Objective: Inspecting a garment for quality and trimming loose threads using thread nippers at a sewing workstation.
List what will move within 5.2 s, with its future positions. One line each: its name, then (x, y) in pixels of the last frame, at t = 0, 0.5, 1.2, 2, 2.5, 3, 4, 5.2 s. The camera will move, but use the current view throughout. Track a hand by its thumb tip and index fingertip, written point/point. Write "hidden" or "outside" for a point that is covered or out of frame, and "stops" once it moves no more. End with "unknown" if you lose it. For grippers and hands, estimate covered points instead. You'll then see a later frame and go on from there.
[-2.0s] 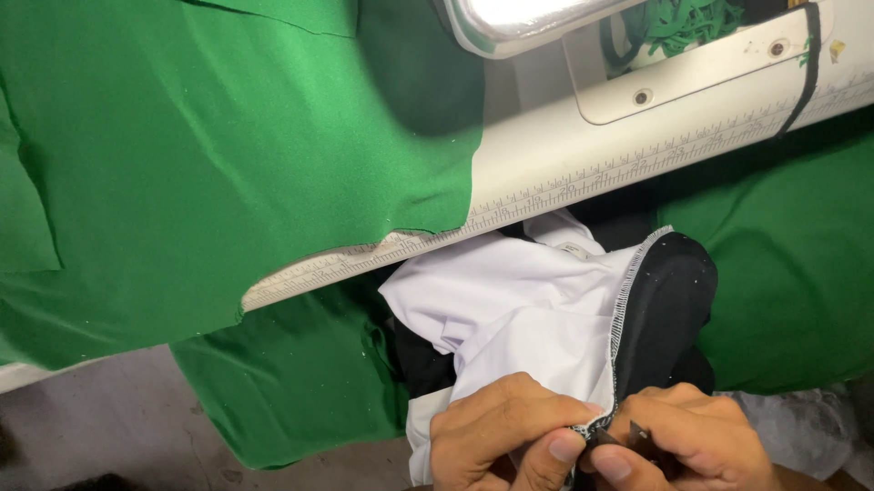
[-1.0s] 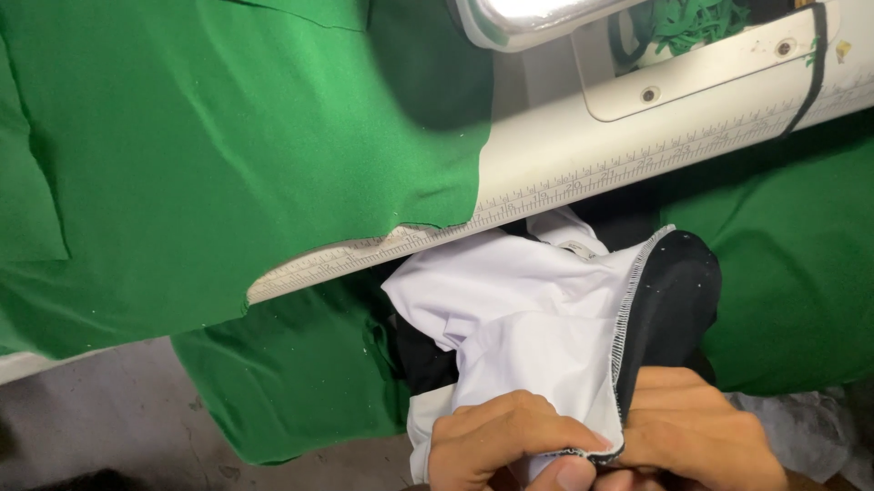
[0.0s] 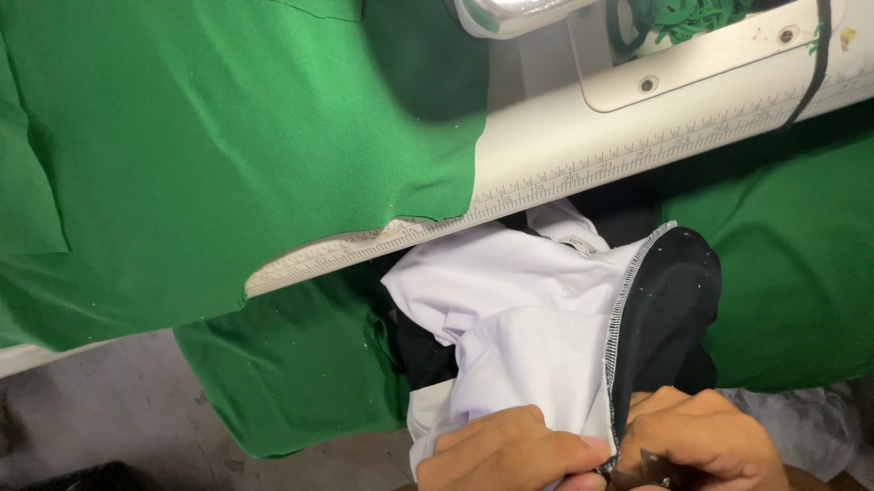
white and black garment: (556, 334) (556, 333) (556, 331) (551, 330) (549, 331) (551, 333) (543, 336) (502, 387)
metal thread nippers: (658, 471) (652, 469) (727, 464) (721, 452) hidden hidden (695, 444) (751, 409)
left hand: (598, 460)/(605, 450) (593, 460)/(587, 450) (588, 442)/(589, 428) (571, 440)/(581, 436) (583, 475)/(587, 444) (562, 456)/(577, 443) (577, 465)/(573, 440) unknown
right hand: (635, 484)/(640, 490) (599, 472)/(622, 473) (668, 483)/(661, 433) (653, 474)/(657, 466) (613, 455)/(619, 453) (633, 465)/(621, 449) (615, 441)/(608, 437) (675, 434)/(665, 419)

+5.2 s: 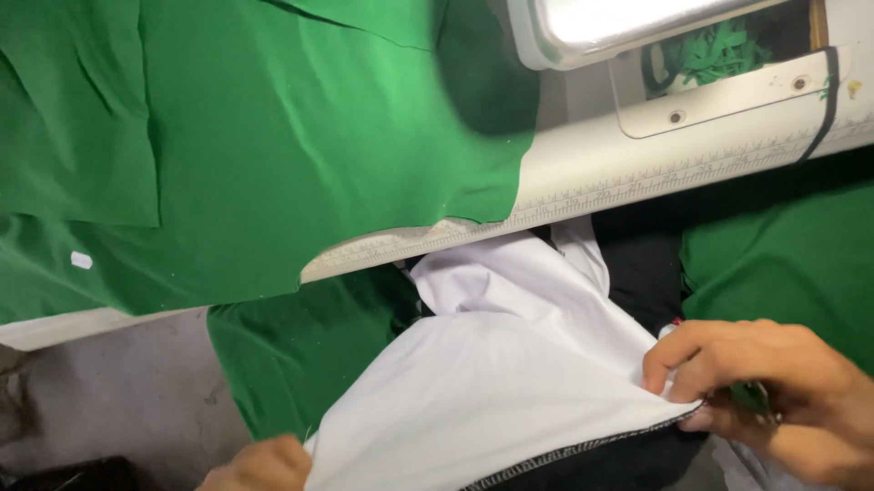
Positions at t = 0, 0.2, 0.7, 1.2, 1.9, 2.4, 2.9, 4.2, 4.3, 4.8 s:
white and black garment: (526, 375) (522, 355) (538, 335) (540, 335) (534, 334) (528, 338) (528, 336) (522, 340) stops
metal thread nippers: (755, 401) (723, 429) (742, 431) (752, 390) (722, 399) (724, 454) (723, 453) (661, 479) (661, 478) (655, 464)
right hand: (685, 420)/(676, 412) (652, 439)/(657, 429) (653, 424)/(635, 414) (679, 406)/(670, 400) (648, 401)/(642, 396) (641, 451)/(636, 424) (643, 427)/(660, 416) (630, 474)/(623, 461) (631, 475)/(621, 457) (637, 471)/(627, 465)

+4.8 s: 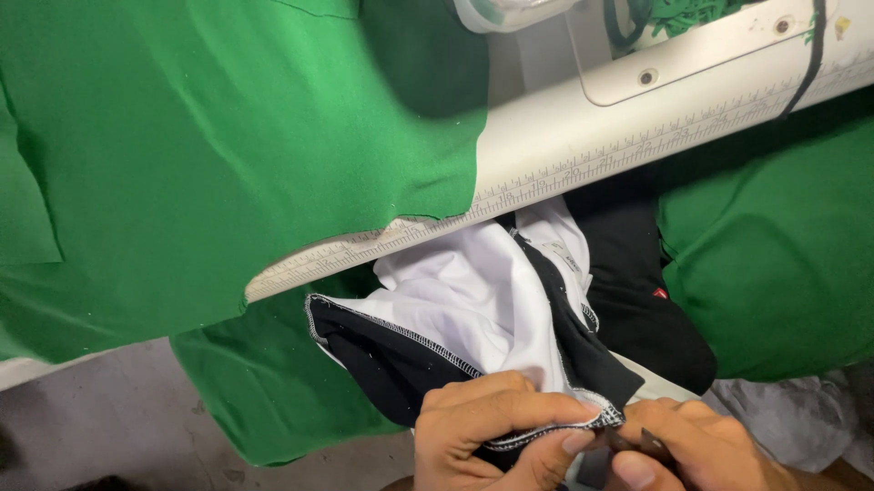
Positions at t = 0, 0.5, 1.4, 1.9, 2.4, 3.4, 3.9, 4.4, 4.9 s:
left hand: (589, 430)/(591, 402) (591, 427)/(591, 405) (586, 434)/(587, 408) (586, 434)/(585, 410) (585, 436)/(585, 412) (590, 432)/(586, 404) (596, 451)/(604, 432) (590, 443)/(596, 425) (587, 441)/(594, 423)
right hand: (627, 458)/(617, 449) (615, 454)/(594, 437) (616, 451)/(580, 424) (614, 456)/(577, 429) (617, 457)/(582, 434) (624, 451)/(603, 448) (617, 464)/(597, 455) (612, 454)/(590, 443) (612, 451)/(584, 446)

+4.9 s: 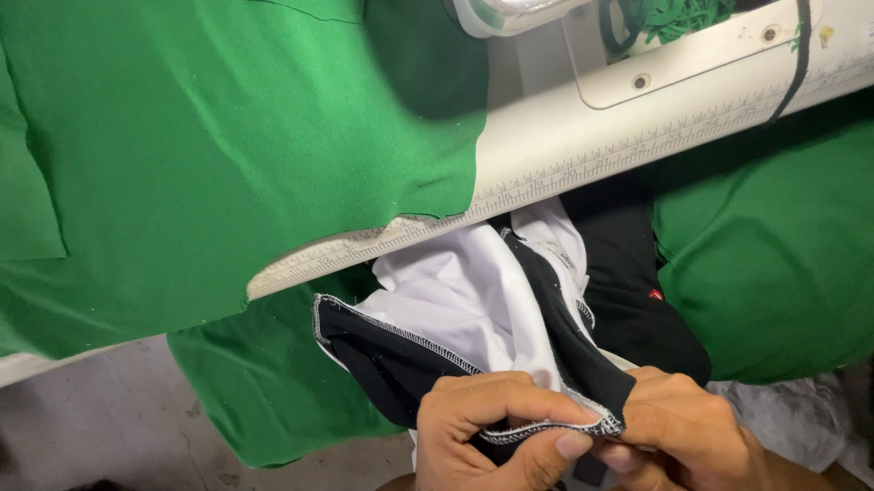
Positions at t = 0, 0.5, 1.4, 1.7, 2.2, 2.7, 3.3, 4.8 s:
white and black garment: (494, 344) (495, 343) (497, 340) (497, 341) (500, 341) (501, 343) (514, 346) (536, 351)
metal thread nippers: hidden hidden (655, 434) (658, 433) (665, 441) (667, 444) (802, 423) (670, 386)
left hand: (585, 433)/(592, 416) (590, 428)/(594, 409) (602, 422)/(601, 400) (600, 414)/(606, 404) (609, 434)/(611, 419) (620, 433)/(627, 419) (625, 398)/(633, 392) unknown
right hand: (609, 445)/(582, 441) (617, 443)/(589, 435) (631, 445)/(589, 427) (636, 448)/(628, 459) (622, 458)/(657, 465) (644, 472)/(655, 472) (779, 478)/(717, 345) outside/(691, 482)

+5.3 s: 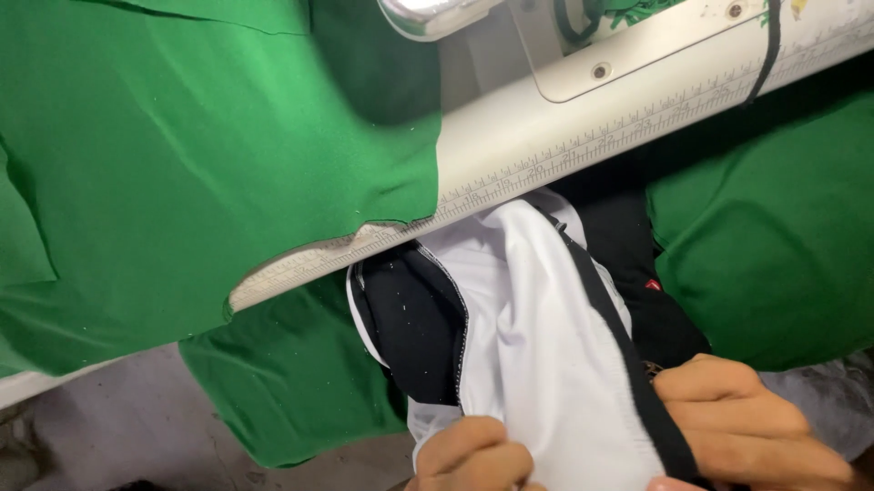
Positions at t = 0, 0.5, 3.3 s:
metal thread nippers: (653, 372) (663, 357) hidden
left hand: (511, 439)/outside (597, 485)/(593, 426) (623, 466)/(602, 442)
right hand: (693, 438)/(753, 385) (657, 480)/(639, 450) (662, 485)/(686, 482)

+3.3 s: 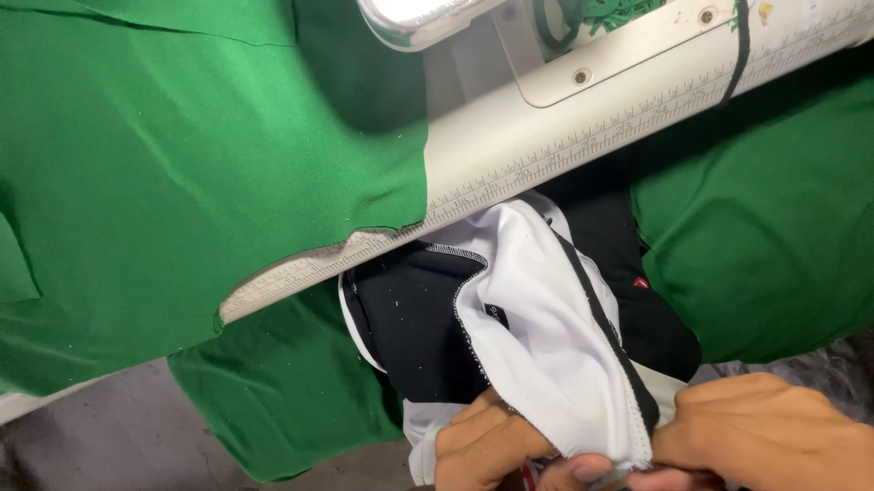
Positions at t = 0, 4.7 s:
left hand: (603, 453)/(584, 432) (523, 400)/(525, 405)
right hand: (645, 472)/(668, 468) (664, 471)/(633, 435)

